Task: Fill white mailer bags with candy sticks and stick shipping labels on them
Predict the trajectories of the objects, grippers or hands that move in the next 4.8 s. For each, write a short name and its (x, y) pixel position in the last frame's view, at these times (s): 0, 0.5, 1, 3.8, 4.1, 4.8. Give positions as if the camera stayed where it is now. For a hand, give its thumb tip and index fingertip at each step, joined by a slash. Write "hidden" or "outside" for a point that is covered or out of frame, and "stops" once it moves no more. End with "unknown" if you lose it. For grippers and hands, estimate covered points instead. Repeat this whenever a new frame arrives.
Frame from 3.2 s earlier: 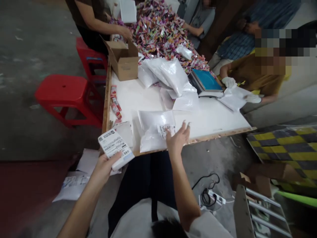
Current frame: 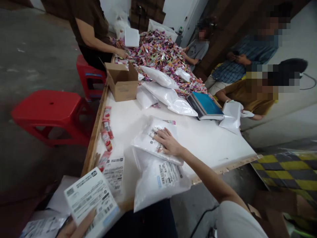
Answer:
stack of shipping labels: (92, 204) (92, 209) (94, 215) hidden (97, 213) outside
white mailer bag: (166, 98) (168, 96) (181, 157) (193, 191) stops
white mailer bag: (146, 98) (146, 98) (146, 98) (143, 103) (168, 161) (188, 210)
right hand: (157, 146)/(154, 132) (187, 110)/(185, 108) (174, 169)/(170, 164) (164, 97)/(157, 97) (205, 173)/(191, 168) outside

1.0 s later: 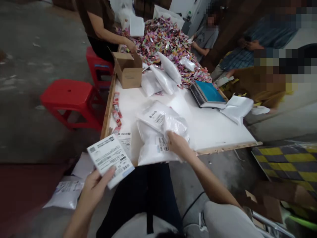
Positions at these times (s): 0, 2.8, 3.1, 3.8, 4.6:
stack of shipping labels: (110, 161) hidden (112, 163) (121, 180) (117, 165)
white mailer bag: (176, 127) (185, 155) stops
white mailer bag: (150, 84) (146, 86) (165, 129) (175, 150) (175, 150)
right hand: (172, 142)/(168, 139) (165, 80)/(159, 81) (195, 141)/(185, 138) (133, 181)/(128, 178) (171, 122)/(168, 115)

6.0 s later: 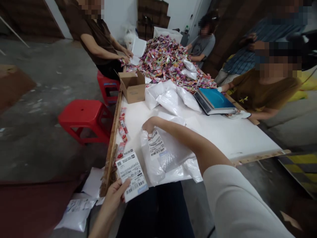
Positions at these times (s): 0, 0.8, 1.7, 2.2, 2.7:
stack of shipping labels: (132, 175) (124, 188) (124, 194) (123, 198) (126, 199)
white mailer bag: (192, 169) (192, 169) (192, 169) (193, 160) (187, 165)
left hand: (132, 179)/(133, 182) (124, 191)/(125, 195) unknown

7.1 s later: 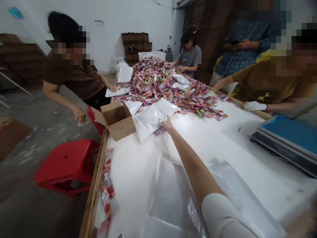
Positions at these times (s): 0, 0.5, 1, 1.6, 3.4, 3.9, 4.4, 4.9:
white mailer bag: (154, 130) (152, 129) (159, 201) hidden (149, 173) (126, 199) hidden hidden

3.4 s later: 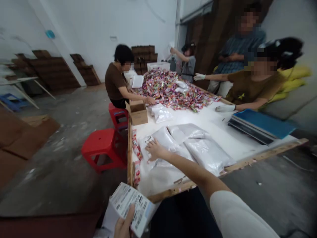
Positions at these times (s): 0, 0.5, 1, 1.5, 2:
stack of shipping labels: (131, 207) (138, 221) outside outside outside
white mailer bag: (159, 142) (149, 147) hidden hidden hidden
left hand: (136, 203)/(134, 199) (143, 220)/(143, 218) outside/(153, 237) outside unknown
right hand: (149, 161)/(146, 147) (166, 142)/(162, 142) unknown

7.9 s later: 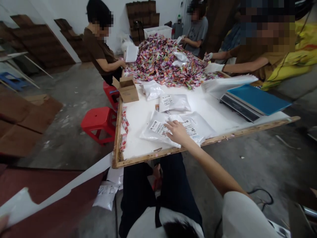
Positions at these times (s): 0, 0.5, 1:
white mailer bag: (194, 128) (194, 128) (188, 132)
right hand: (164, 133)/(163, 127) (157, 126)/(157, 118) (195, 126)/(199, 126)

